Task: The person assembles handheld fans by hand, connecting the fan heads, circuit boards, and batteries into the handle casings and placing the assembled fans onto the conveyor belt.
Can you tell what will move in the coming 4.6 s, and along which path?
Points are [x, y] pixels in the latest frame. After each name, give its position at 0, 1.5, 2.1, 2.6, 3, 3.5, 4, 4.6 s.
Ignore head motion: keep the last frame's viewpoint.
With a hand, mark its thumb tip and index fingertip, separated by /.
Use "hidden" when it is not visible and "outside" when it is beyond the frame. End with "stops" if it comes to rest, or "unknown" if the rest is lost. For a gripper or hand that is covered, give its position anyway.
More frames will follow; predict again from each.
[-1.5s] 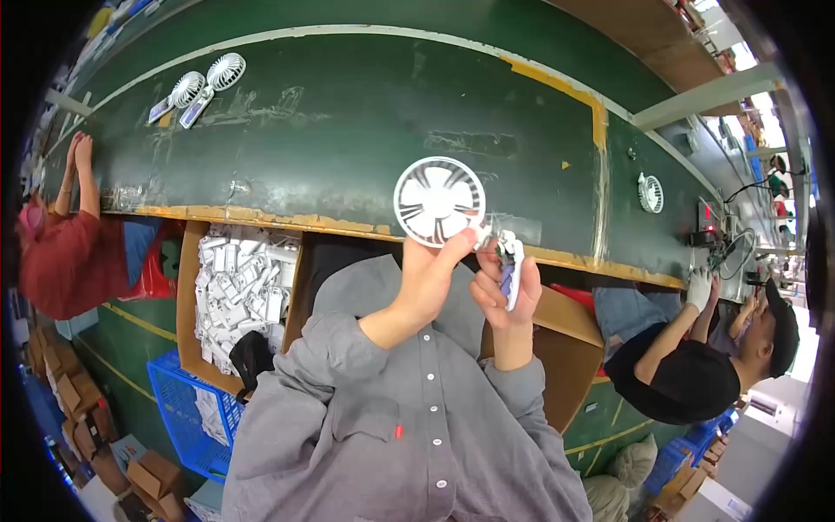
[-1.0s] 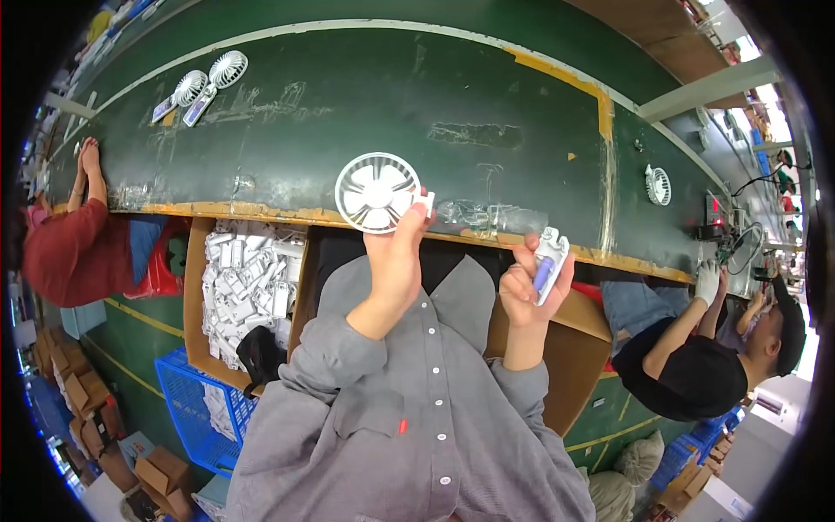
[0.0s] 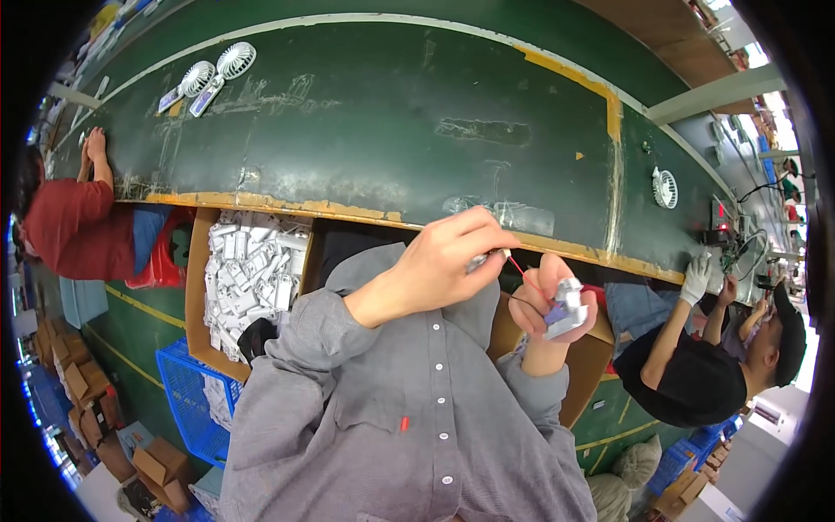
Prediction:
white fan head with wired circuit board: hidden [474, 286] [526, 241] [650, 192] [661, 190] stops
white fan head with wired circuit board: [236, 60] [236, 60] [236, 60] [236, 60] [236, 60] [254, 49] [390, 90] [444, 99]
white handle casing with purple battery: [205, 98] [205, 98] [205, 98] [205, 98] [205, 98] [227, 85] [293, 110] [416, 170]
white fan head with wired circuit board: [197, 78] [197, 78] [197, 78] [197, 78] [197, 78] [220, 65] [339, 70] [346, 76]
white handle casing with purple battery: [170, 99] [170, 99] [170, 99] [170, 99] [170, 99] [185, 86] [296, 110] [307, 110]
left hand: [497, 260]/[514, 247] [440, 233]/[447, 218] [393, 144]/[394, 121] [213, 108]/[182, 114] [212, 91]/[178, 97] [250, 73]/[215, 66] [372, 103]/[351, 73] [439, 128]/[422, 100]
right hand: [599, 295]/[554, 292] [522, 350]/[533, 342] [556, 257]/[546, 224] [636, 204]/[645, 190] [576, 212]/[588, 197] [521, 254]/[528, 243] [475, 239]/[478, 228] [486, 235]/[488, 219]

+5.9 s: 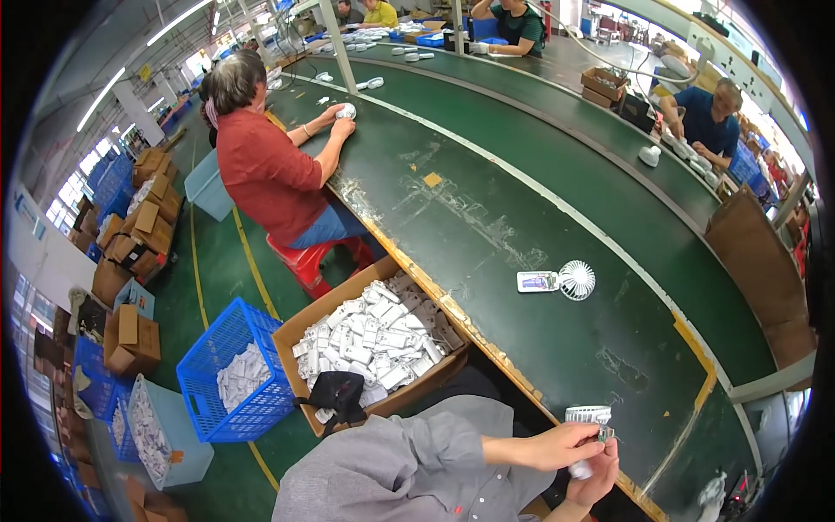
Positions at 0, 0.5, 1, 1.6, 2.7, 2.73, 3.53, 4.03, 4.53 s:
white fan head with wired circuit board: [587, 416] [581, 419] [574, 421] hidden [629, 450] [632, 452] [664, 494] [705, 484] [721, 487]
white handle casing with purple battery: [579, 467] [567, 482] [560, 488] hidden hidden hidden hidden hidden hidden
white fan head with wired circuit board: [575, 279] [575, 279] [575, 279] [575, 279] [575, 279] [575, 279] [598, 297] [639, 326] [610, 378]
white handle casing with purple battery: [536, 281] [536, 281] [536, 281] [536, 281] [536, 281] [536, 281] [564, 330] [645, 389] [635, 464]
left hand: [599, 445]/[601, 444] [582, 463]/[605, 447] [573, 456]/[585, 449] [579, 401]/[589, 398] [533, 263]/[536, 231] [532, 265]/[535, 236] [593, 316]/[602, 270] [637, 352]/[644, 298] [604, 390]/[598, 337]
right hand: [621, 462]/[607, 439] [597, 460]/[583, 457] [580, 459]/[569, 462] [574, 517]/outside [624, 464]/[628, 446] [627, 466]/[631, 449] [647, 491]/[639, 487] [692, 472]/[691, 475] [630, 459]/[626, 448]

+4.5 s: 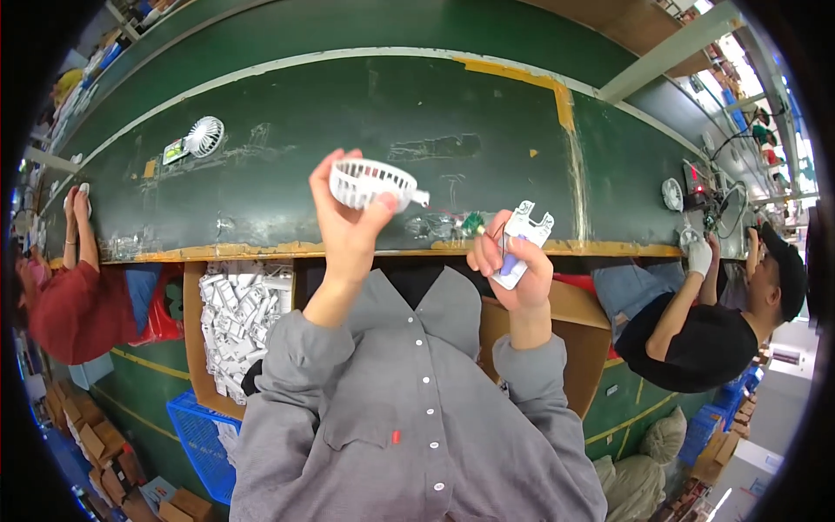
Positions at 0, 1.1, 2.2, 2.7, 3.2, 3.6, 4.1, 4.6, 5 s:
white fan head with wired circuit board: [372, 185] hidden [466, 268] [578, 204] [639, 183] stops
white handle casing with purple battery: [521, 247] [465, 348] hidden hidden hidden hidden hidden hidden hidden
white fan head with wired circuit board: [205, 136] [205, 136] [205, 136] [205, 136] [225, 132] [364, 146] [441, 177] [460, 189] [397, 317]
white handle casing with green battery: [175, 151] [175, 151] [175, 151] [213, 151] [267, 153] [326, 159] [396, 222] [443, 256] [444, 335]
white fan head with wired circuit board: hidden [192, 124] [192, 124] [192, 124] [195, 115] [317, 118] [336, 129] stops
white handle casing with purple battery: hidden [168, 167] [168, 167] [166, 166] [165, 166] [255, 137] [273, 141] stops
left hand: [393, 199]/[344, 153] [438, 315]/[441, 306] [357, 195]/[368, 171] [171, 149]/[149, 150] [208, 133]/[185, 124] [326, 153]/[318, 118] [410, 171]/[409, 151] [411, 230]/[410, 175] [421, 270]/[434, 213]
right hand: [514, 239]/[497, 231] [446, 318]/[445, 329] [511, 260]/[470, 235] [603, 213]/[590, 195] [620, 188]/[633, 178] [492, 209]/[494, 204] [444, 253]/[451, 236] [445, 257]/[449, 227] [454, 286]/[443, 284]

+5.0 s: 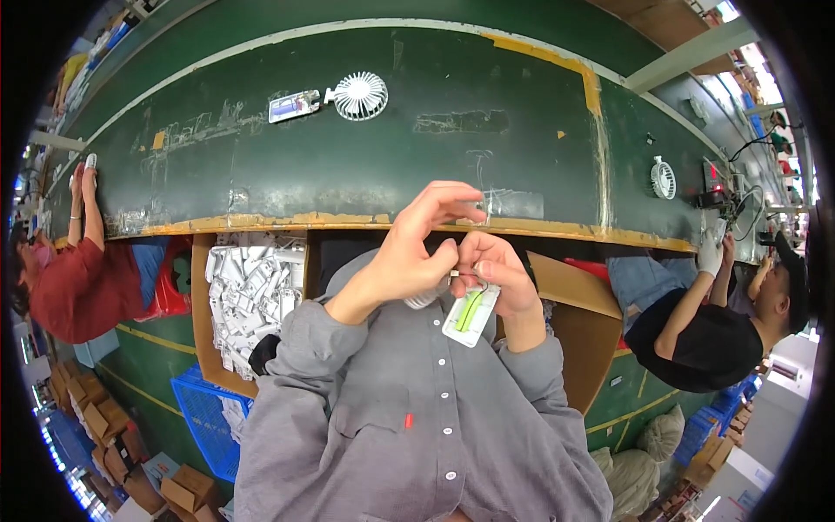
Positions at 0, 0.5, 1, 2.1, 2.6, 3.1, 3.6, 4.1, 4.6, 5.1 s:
white fan head with wired circuit board: [424, 292] [436, 219] [422, 261] [491, 247] [518, 271] [614, 207] [657, 168] [657, 168] [657, 168] hidden
white handle casing with green battery: [471, 313] [455, 315] [467, 352] hidden hidden hidden hidden hidden hidden hidden
white fan head with wired circuit board: [360, 95] [360, 95] [360, 95] [360, 95] [360, 95] [360, 95] [408, 86] [445, 132] [500, 243] hidden
white handle casing with purple battery: [294, 106] [294, 106] [294, 106] [294, 106] [294, 106] [294, 106] [355, 104] [480, 250] [499, 306] [483, 336]
left hand: [449, 245]/[466, 186] [458, 275]/[478, 256] [455, 303]/[464, 297] [422, 172]/[434, 158] [476, 206]/[502, 229] [382, 120]/[352, 77] [420, 99]/[394, 76] [397, 125]/[463, 126] [483, 274]/[497, 260] [483, 294]/[485, 289]
right hand: [483, 263]/[470, 260] [480, 272]/[485, 263] [474, 311]/[470, 324] [495, 271]/[511, 240] [547, 240]/[521, 248] [600, 206]/[594, 213] [605, 182]/[627, 167] [510, 230]/[502, 238] [491, 267]/[479, 279] [491, 297]/[491, 324]

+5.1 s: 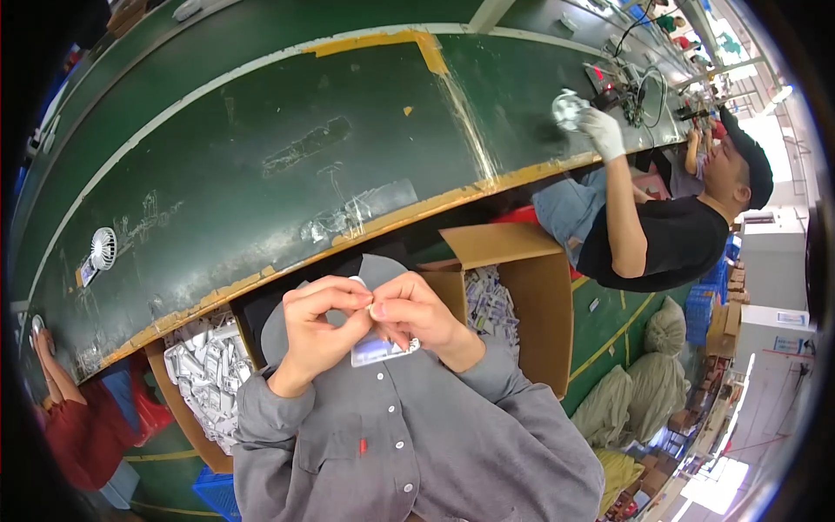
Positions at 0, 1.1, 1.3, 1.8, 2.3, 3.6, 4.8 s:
white fan head with wired circuit board: hidden hidden hidden [456, 166] [531, 99] stops
white fan head with wired circuit board: [103, 248] [103, 248] [103, 248] [103, 248] [103, 248] [172, 155] [262, 244]
white handle casing with purple battery: [87, 271] [87, 271] [87, 271] [87, 271] hidden [203, 224] [357, 258]
left hand: [369, 309]/[365, 304] [331, 276]/[324, 267] [345, 278]/[341, 265] [129, 233]/[113, 226] [117, 246]/[100, 252] [201, 192]/[212, 180] [284, 254]/[331, 234]
right hand: [374, 309]/[389, 333] [331, 321]/[314, 262] [334, 324]/[318, 286] [465, 150]/[464, 140] [426, 173]/[447, 144] [368, 270]/[368, 245] [348, 270]/[350, 227]

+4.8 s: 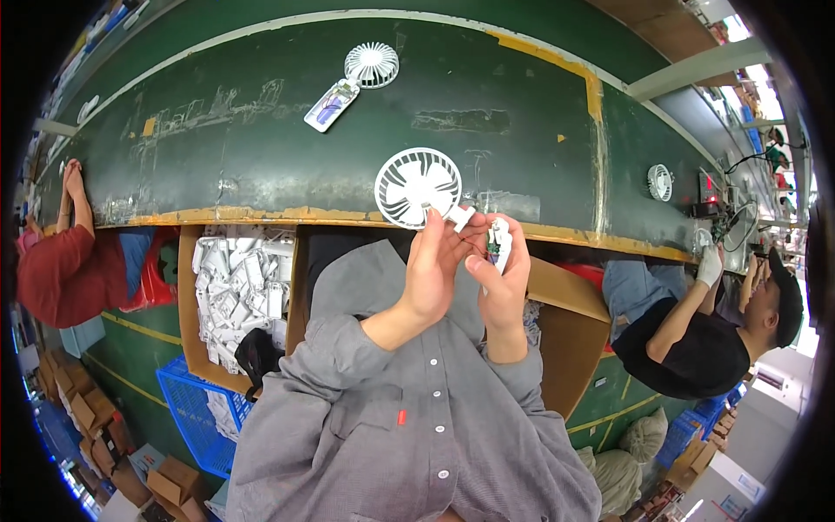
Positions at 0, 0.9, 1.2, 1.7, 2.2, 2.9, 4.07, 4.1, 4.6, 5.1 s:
white fan head with wired circuit board: [417, 188] [416, 198] [411, 209] hidden hidden [280, 272] [533, 249] [535, 251] [586, 259] [610, 214]
white handle casing with purple battery: [497, 248] [460, 306] [464, 307] [484, 309] [468, 319] hidden hidden hidden hidden hidden
white handheld fan with purple battery: [354, 84] [354, 84] [354, 84] [354, 84] [354, 84] [354, 84] [354, 84] [354, 84] [354, 84] [429, 109]
white handheld fan with purple battery: hidden hidden hidden hidden hidden hidden [235, 105] [244, 102] [352, 55] [392, 57]
left hand: [424, 207]/[473, 212] [471, 246]/[485, 230] [473, 256]/[485, 227] [468, 291]/[494, 277] [461, 280]/[465, 272] [420, 228]/[424, 227] [280, 103]/[241, 91] [283, 102]/[243, 88] [386, 61]/[341, 39] [457, 148]/[462, 89]
right hand: [476, 254]/[493, 216] [469, 266]/[447, 262] [481, 261]/[465, 271] [497, 261]/[477, 242] [485, 258]/[474, 264] [519, 296]/[524, 287] [536, 224]/[505, 207] [537, 228]/[507, 212] [570, 247]/[548, 244] [606, 221]/[598, 215]

